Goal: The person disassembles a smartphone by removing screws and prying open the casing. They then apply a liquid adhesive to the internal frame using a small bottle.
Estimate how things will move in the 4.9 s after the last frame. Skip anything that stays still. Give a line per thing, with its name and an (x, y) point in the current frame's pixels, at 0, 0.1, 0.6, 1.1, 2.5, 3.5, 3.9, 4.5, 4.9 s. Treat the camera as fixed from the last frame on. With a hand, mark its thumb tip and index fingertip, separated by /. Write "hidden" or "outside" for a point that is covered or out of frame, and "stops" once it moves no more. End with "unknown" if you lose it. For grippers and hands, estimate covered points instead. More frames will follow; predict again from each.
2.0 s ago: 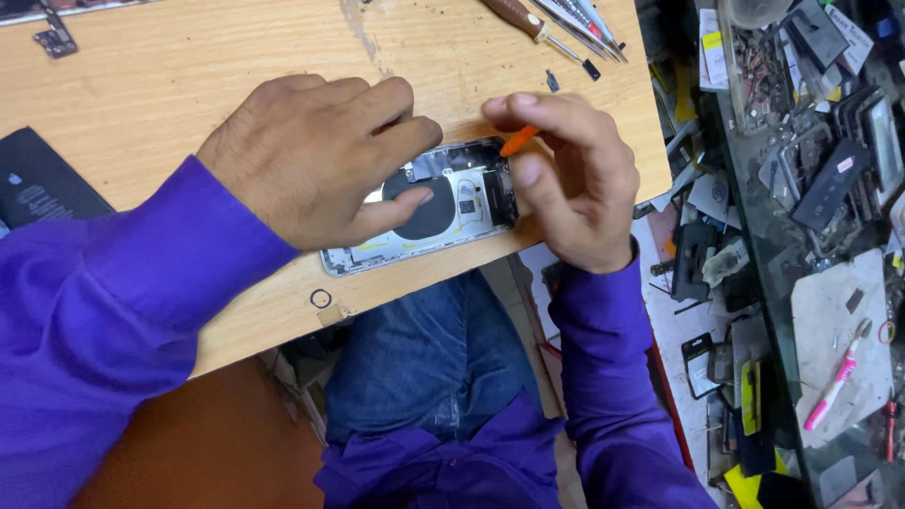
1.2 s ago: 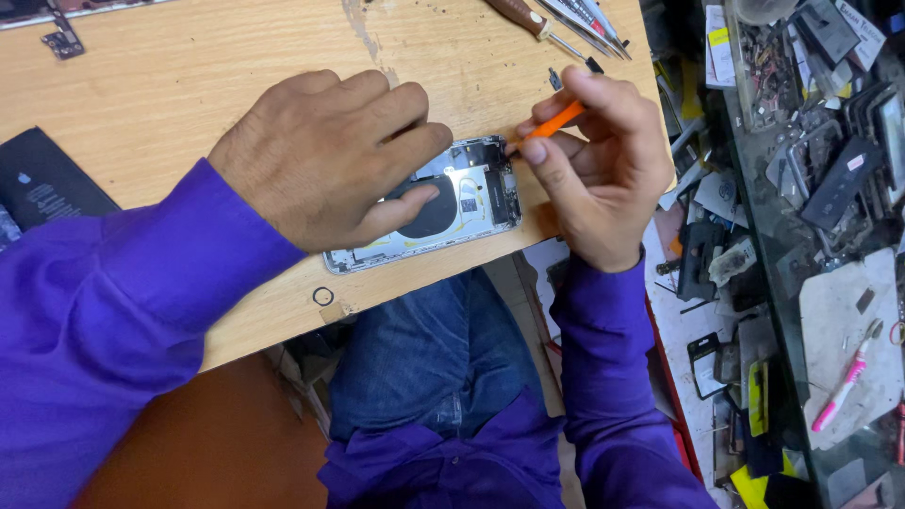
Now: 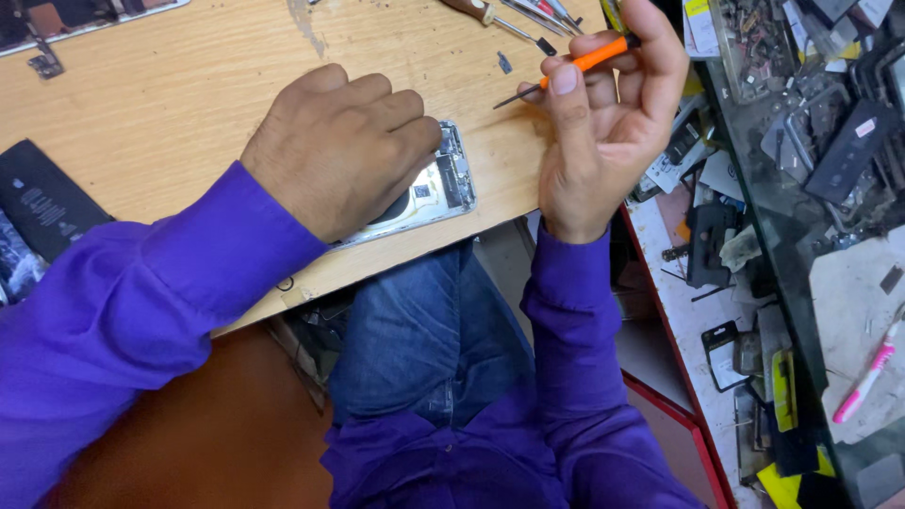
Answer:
open silver phone housing: (403, 191) (403, 191) (403, 191) (403, 191) (403, 191) (403, 191) (403, 191) (387, 189) (376, 193)
orange screwdriver: (580, 65) (585, 66) (632, 86) (657, 98) (650, 101) (672, 113) (664, 106) (574, 86) (621, 15)
left hand: (415, 156)/(412, 149) (427, 154)/(410, 150) (463, 68)/(436, 54) (507, 96)/(488, 83) (433, 185)/(458, 171) (534, 87)/(527, 77) (427, 110)/(410, 89) (339, 192)/(327, 131) (326, 183)/(313, 141)
right hand: (558, 71)/(633, 18) (566, 73)/(638, 22) (619, 85)/(696, 58) (649, 98)/(730, 75) (642, 103)/(724, 80) (666, 108)/(745, 97) (657, 104)/(754, 82) (554, 99)/(632, 39) (594, 39)/outside

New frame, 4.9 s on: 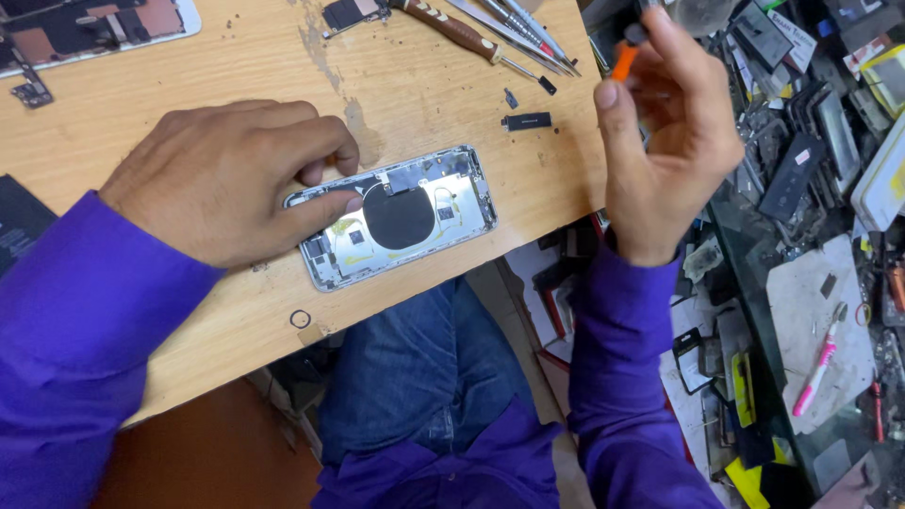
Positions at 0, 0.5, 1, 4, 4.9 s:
open silver phone housing: (394, 218) (389, 223) (414, 209) (393, 222) (431, 252)
orange screwdriver: (624, 61) (550, 25) (747, 247) hidden hidden
left hand: (345, 208)/(329, 168) (341, 203)/(330, 166) (352, 195)/(338, 149) (357, 205)/(337, 166) (367, 176)/(332, 155)
right hand: (598, 80)/(647, 33) (568, 43)/outside (751, 259)/(758, 267) outside (574, 35)/(567, 12)

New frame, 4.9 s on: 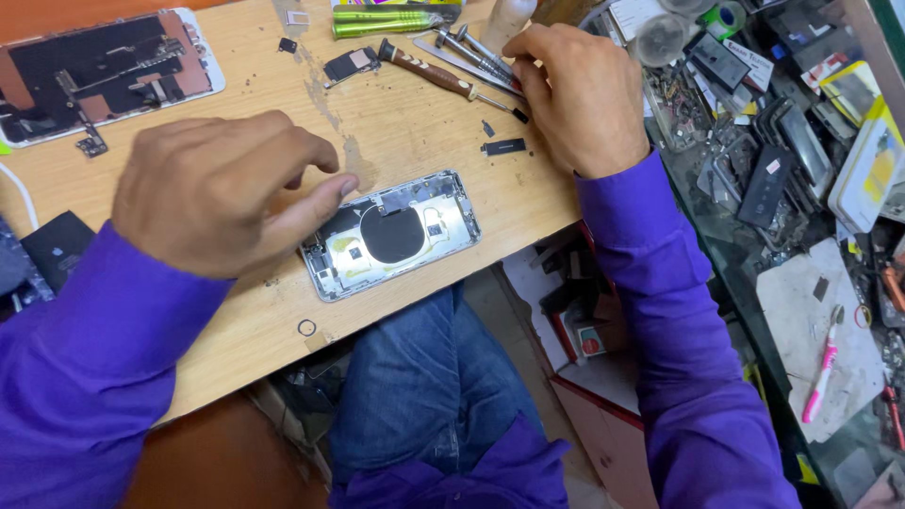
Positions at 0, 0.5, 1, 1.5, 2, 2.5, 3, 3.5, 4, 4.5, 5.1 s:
silver precision screwdriver: (488, 54) (488, 54) (488, 48) (487, 41) (488, 42) (487, 58) (560, 140) (531, 171) (519, 200) (522, 185) (519, 190)
left hand: (345, 188)/(316, 173) (252, 421)/(222, 408) outside (258, 504)/(246, 508) (274, 479)/(274, 489) (318, 202)/(319, 177) (354, 236)/(322, 192) (350, 227)/(319, 195) (346, 239)/(320, 199) (341, 234)/(317, 197) (337, 236)/(309, 203)
right hand: (521, 69)/(512, 52) (505, 83)/(507, 72) (513, 44)/(527, 36) (532, 68)/(524, 58) (533, 69)/(524, 59) (525, 79)/(521, 62) (547, 154)/(595, 96) (508, 186)/(576, 118) (494, 200)/(548, 164) (517, 175)/(554, 140) (514, 175)/(547, 143)

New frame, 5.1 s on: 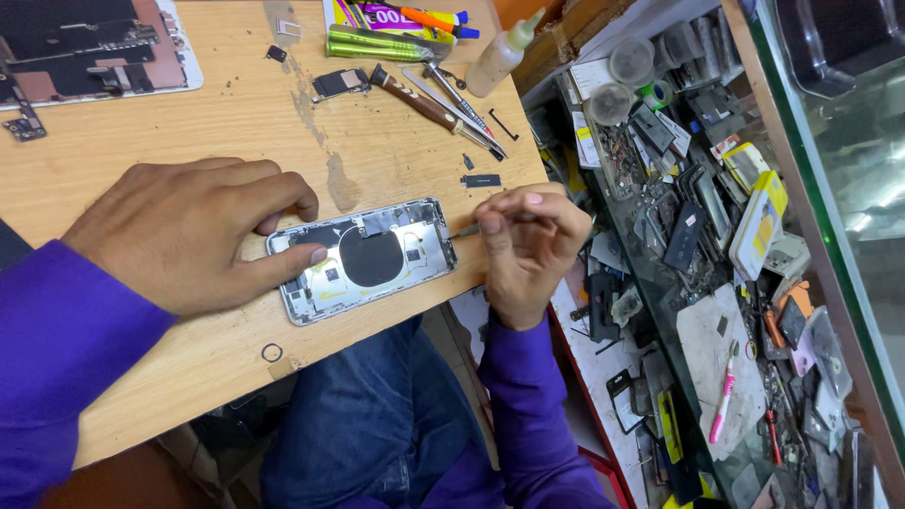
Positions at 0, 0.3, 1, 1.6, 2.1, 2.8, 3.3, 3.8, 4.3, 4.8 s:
silver precision screwdriver: (488, 225) (484, 229) (498, 216) (452, 197) (505, 195) (489, 204) (479, 206) (483, 204) (473, 213) (504, 199)
left hand: (311, 260)/(279, 221) (315, 261)/(289, 219) (317, 248)/(287, 216) (350, 249)/(336, 228) (341, 266)/(326, 246) (335, 277)/(323, 258) (336, 273)/(324, 254) (337, 272)/(328, 254) (335, 272)/(326, 254) (339, 258)/(330, 246)
right hand: (496, 217)/(529, 193) (489, 226)/(524, 197) (483, 225)/(552, 186) (437, 205)/(538, 168) (489, 204)/(560, 170) (475, 208)/(523, 174) (486, 203)/(516, 180) (500, 192)/(528, 171) (487, 206)/(527, 179) (505, 202)/(586, 168)

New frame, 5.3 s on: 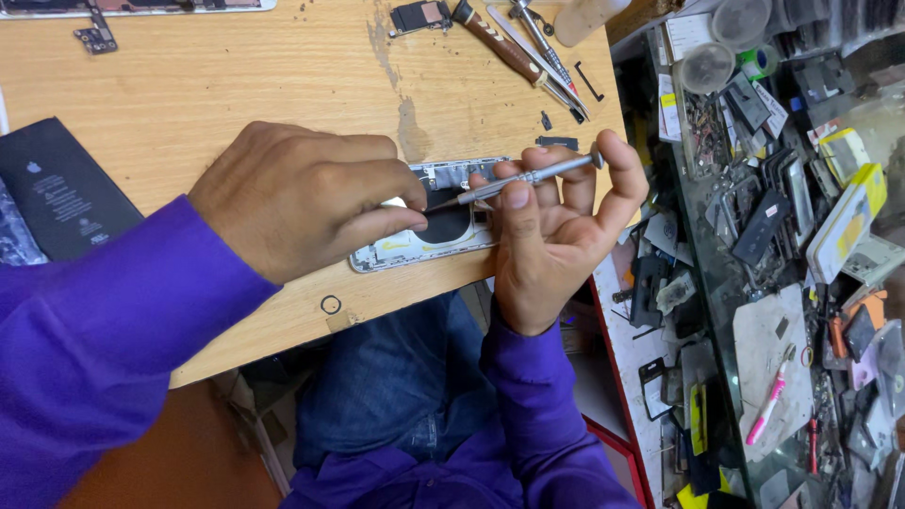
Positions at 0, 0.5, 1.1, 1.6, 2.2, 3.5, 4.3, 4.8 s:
open silver phone housing: (436, 216) (436, 216) (436, 216) (436, 216) (436, 216) (468, 221) (490, 167) (490, 165)
silver precision screwdriver: (516, 181) (725, 151) (731, 177) (725, 181) (723, 183) (705, 180) (539, 223) (489, 215)
left hand: (416, 229)/(402, 208) (410, 226)/(399, 203) (592, 223)/(595, 207) (585, 166)/(592, 148) (609, 161)/(610, 145) (377, 272)/(386, 127) (439, 198)/(523, 74) (432, 219)/(520, 95)
right hand: (517, 183)/(608, 146) (744, 160)/(815, 163) (743, 187)/(788, 198) (739, 191)/(781, 204) (737, 193)/(778, 206) (734, 178)/(766, 169) (524, 223)/(628, 203) (466, 223)/(549, 205)

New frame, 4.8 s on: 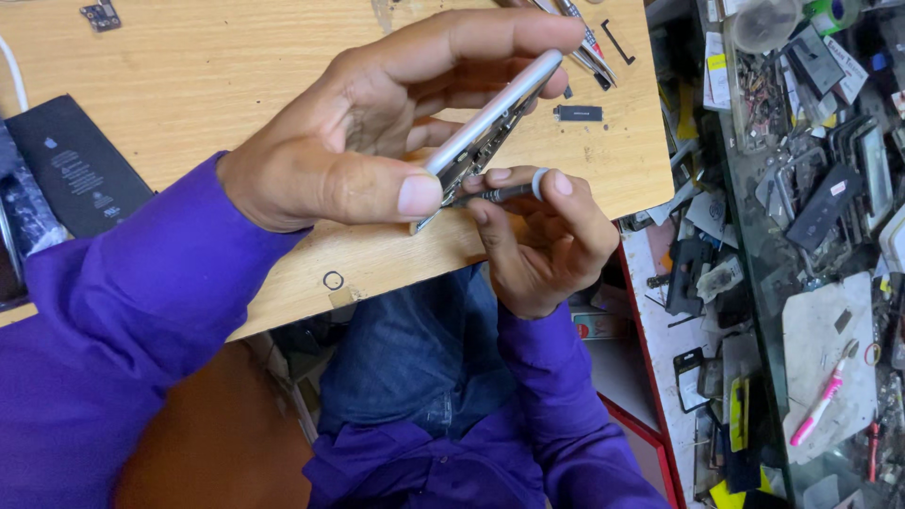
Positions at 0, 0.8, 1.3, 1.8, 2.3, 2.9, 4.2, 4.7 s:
silver precision screwdriver: (498, 194) (483, 215) (480, 214) (488, 211) (547, 214) (705, 144) (517, 186) (487, 209)
left hand: (406, 203)/(523, 53) (418, 204)/(532, 57) (411, 198)/(531, 49) (406, 199)/(534, 47) (390, 201)/(519, 42) (457, 196)/(533, 25) (381, 214)/(506, 58) (388, 222)/(500, 68)
right hand: (476, 203)/(563, 183) (468, 220)/(527, 217) (492, 220)/(521, 210) (492, 218)/(518, 209) (533, 207)/(663, 196) (630, 158)/(716, 110) (482, 202)/(589, 174) (475, 216)/(545, 212)

